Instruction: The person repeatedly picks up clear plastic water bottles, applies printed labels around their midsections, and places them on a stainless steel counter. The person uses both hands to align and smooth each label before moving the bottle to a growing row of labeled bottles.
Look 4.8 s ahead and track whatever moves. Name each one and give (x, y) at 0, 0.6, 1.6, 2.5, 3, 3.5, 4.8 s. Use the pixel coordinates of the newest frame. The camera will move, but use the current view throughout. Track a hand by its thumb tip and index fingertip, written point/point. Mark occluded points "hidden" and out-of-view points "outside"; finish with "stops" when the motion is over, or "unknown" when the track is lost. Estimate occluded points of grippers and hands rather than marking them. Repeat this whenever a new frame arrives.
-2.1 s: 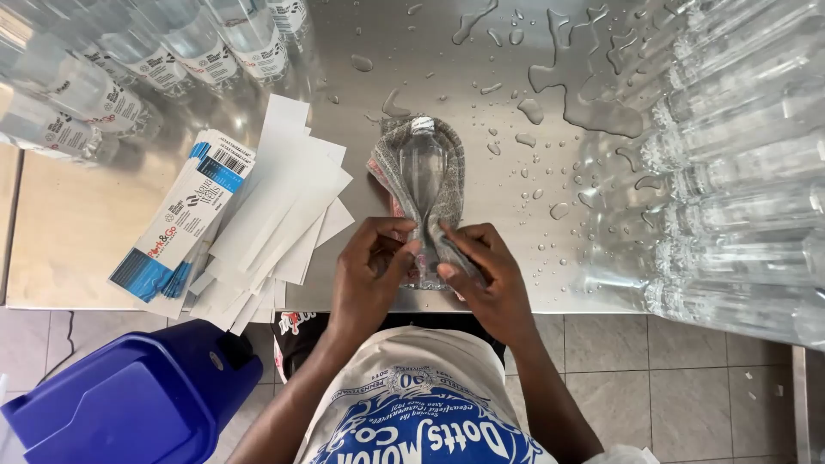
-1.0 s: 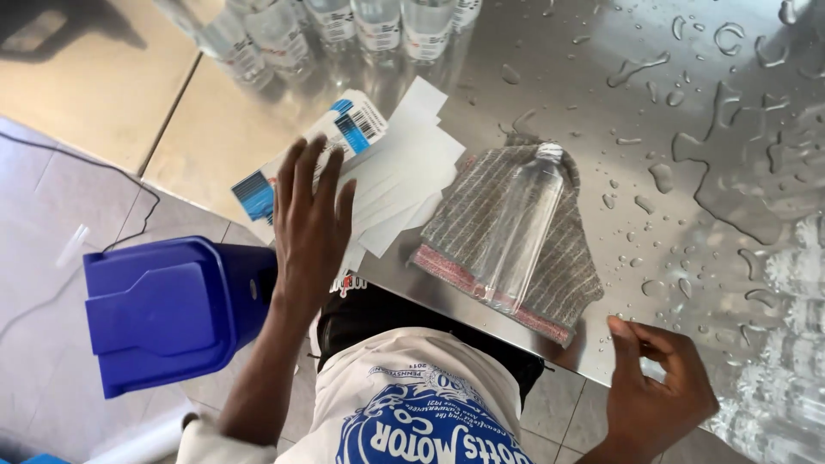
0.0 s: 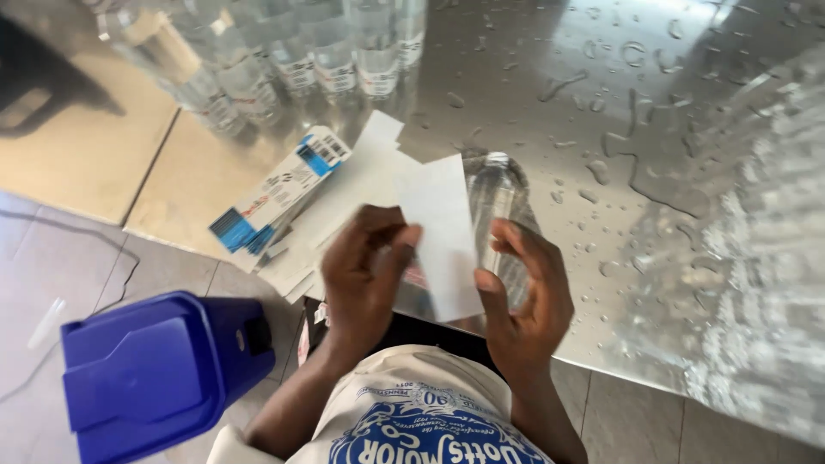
blue and white printed label: (438, 238) (511, 270) (453, 243) (596, 277) (530, 273) (553, 233) (466, 244)
white label backing paper: (438, 238) (513, 269) (447, 237) (595, 273) (521, 276) (384, 211) (384, 207)
left hand: (413, 232)/(409, 235) (490, 267)/(493, 244) (431, 209)/(412, 175) (451, 296)/(472, 276) (486, 303)/(517, 266) (313, 203)/(336, 178) (435, 263)/(431, 231)
right hand: (485, 269)/(506, 232) (498, 264)/(518, 239) (581, 321)/(570, 305) (685, 337)/(676, 329) (510, 307)/(505, 293) (637, 267)/(626, 266) (596, 371)/(587, 372)

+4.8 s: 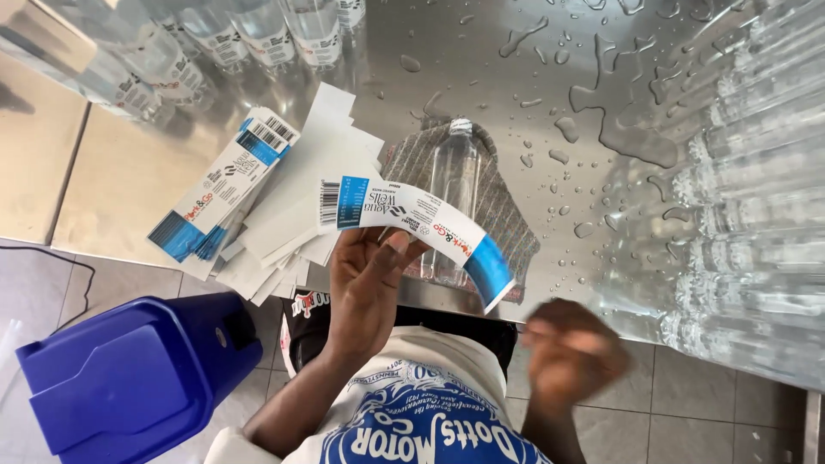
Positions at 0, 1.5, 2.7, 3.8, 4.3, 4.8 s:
clear plastic water bottle: (454, 187) (462, 188) (479, 189) (397, 246) (417, 252) (590, 262)
blue and white printed label: (425, 222) (456, 249) (466, 248) (477, 209) (470, 294) (481, 211)
left hand: (394, 246)/(387, 211) (434, 251)/(416, 229) (446, 253)/(445, 271) (428, 245)/(365, 193) (458, 279)/(430, 194) (504, 300)/(497, 284)
right hand: (569, 337)/(560, 339) (476, 256)/(491, 242) (462, 271)/(497, 243) (432, 296)/(477, 233) (463, 313)/(451, 259) (528, 252)/(597, 225)

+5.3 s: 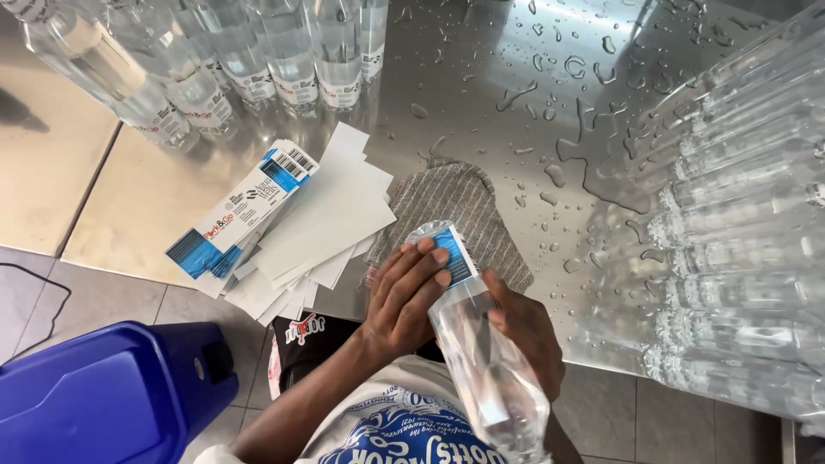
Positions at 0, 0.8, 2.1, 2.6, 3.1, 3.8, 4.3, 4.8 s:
clear plastic water bottle: (480, 348) (492, 144) hidden hidden hidden hidden hidden hidden
blue and white printed label: (451, 258) (441, 160) hidden hidden hidden hidden hidden hidden
left hand: (451, 299)/(444, 277) (434, 262)/(411, 220) (415, 278)/(410, 271) (419, 286)/(413, 277) (425, 279)/(424, 262) (411, 268)/(428, 240) (298, 226)/(281, 199) (245, 214)/(242, 210)
right hand: (472, 337)/(492, 313) (456, 183)/(484, 131) unknown

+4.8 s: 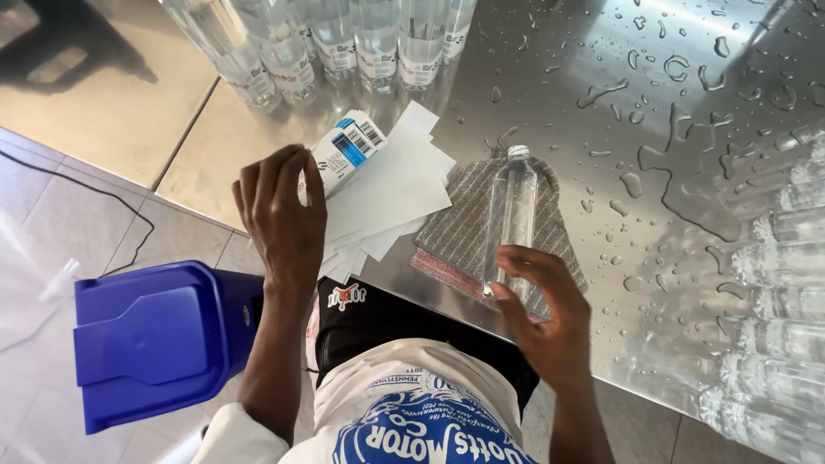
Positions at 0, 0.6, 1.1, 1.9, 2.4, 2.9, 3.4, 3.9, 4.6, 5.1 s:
blue and white printed label: (322, 165) (500, 275) (535, 281) (480, 254) (576, 259) (552, 276) (544, 245) (634, 230) (486, 237) (477, 263)
white label backing paper: hidden (491, 277) (520, 285) (471, 258) (556, 262) (530, 286) (433, 228) (372, 210) (382, 213) (382, 213)
left hand: (315, 163)/(313, 159) (462, 237)/(463, 216) (511, 269)/(515, 254) (469, 221)/(448, 178) (468, 264)/(469, 249) (519, 331)/(546, 267) (394, 204)/(430, 191) (313, 213)/(261, 198) (460, 280)/(456, 247) (465, 268)/(456, 235)
right hand: (496, 289)/(502, 266) (514, 264)/(518, 234) (520, 275)/(531, 256) (615, 313)/(607, 299) (649, 295)/(653, 295) (505, 310)/(512, 302) (594, 268)/(589, 256) (706, 274)/(705, 261) (445, 326)/(470, 267) (630, 343)/(611, 334)

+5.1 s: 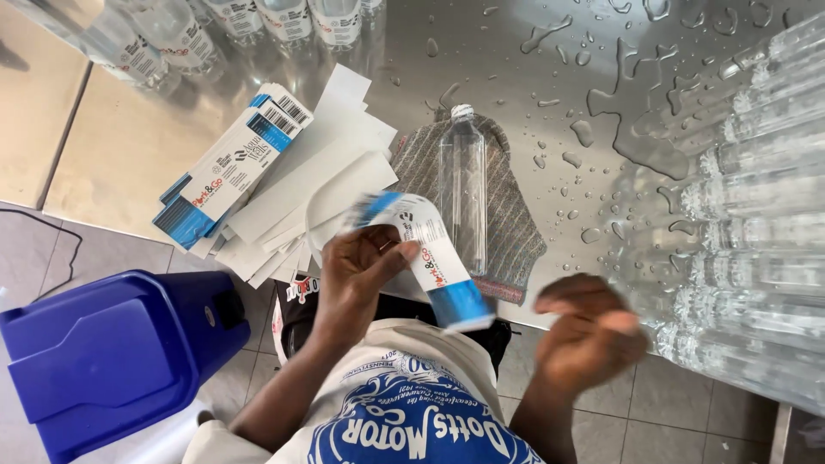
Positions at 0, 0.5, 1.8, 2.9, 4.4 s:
clear plastic water bottle: (463, 191) (463, 191) (468, 186) (499, 176) (495, 266)
blue and white printed label: (425, 245) (488, 276) (463, 248) (498, 274) hidden
left hand: (412, 252)/(400, 215) (401, 237)/(411, 188) (449, 233)/(438, 207) (396, 261)/(408, 184) (528, 311)/(532, 207)
right hand: (586, 308)/(568, 300) (523, 267)/(530, 256) (493, 245)/(507, 235) (493, 299)/(542, 250) (459, 288)/(516, 230)

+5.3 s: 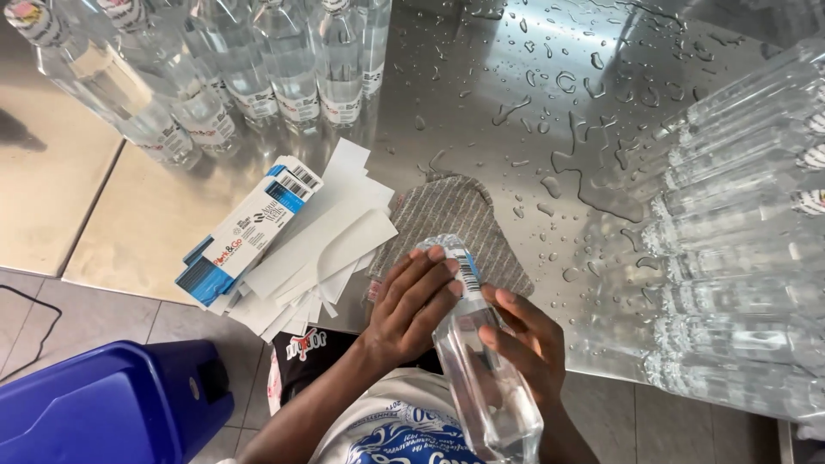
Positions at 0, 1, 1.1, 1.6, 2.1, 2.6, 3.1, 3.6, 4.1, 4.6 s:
gray striped cloth: (451, 219) (451, 219) (451, 219) (451, 219) (451, 219) (451, 219) (451, 219) (467, 212) (503, 193) (443, 224)
clear plastic water bottle: (480, 354) (393, 60) (393, 64) (387, 106) stops
clear plastic water bottle: hidden hidden hidden hidden (692, 228) (489, 239) (457, 249) (454, 246) (460, 226) (452, 247)
blue and white printed label: (462, 268) (384, 109) (387, 112) (381, 109) stops
left hand: (454, 306)/(456, 285) (419, 278)/(412, 256) (415, 278)/(407, 258) (415, 274)/(412, 262) (431, 235)/(441, 228) (397, 265)/(429, 213) (373, 265)/(379, 246) (407, 275)/(397, 272) (455, 291)/(461, 259) (367, 299)/(362, 257)
right hand: (481, 350)/(485, 327) (369, 98)/(394, 28) (385, 100)/(411, 25) (741, 163)/outside (666, 202)/(760, 192) (510, 205)/(519, 162) (465, 214)/(478, 191) (501, 285)/(500, 267) (470, 260)/(474, 247) (535, 303)/(537, 285)

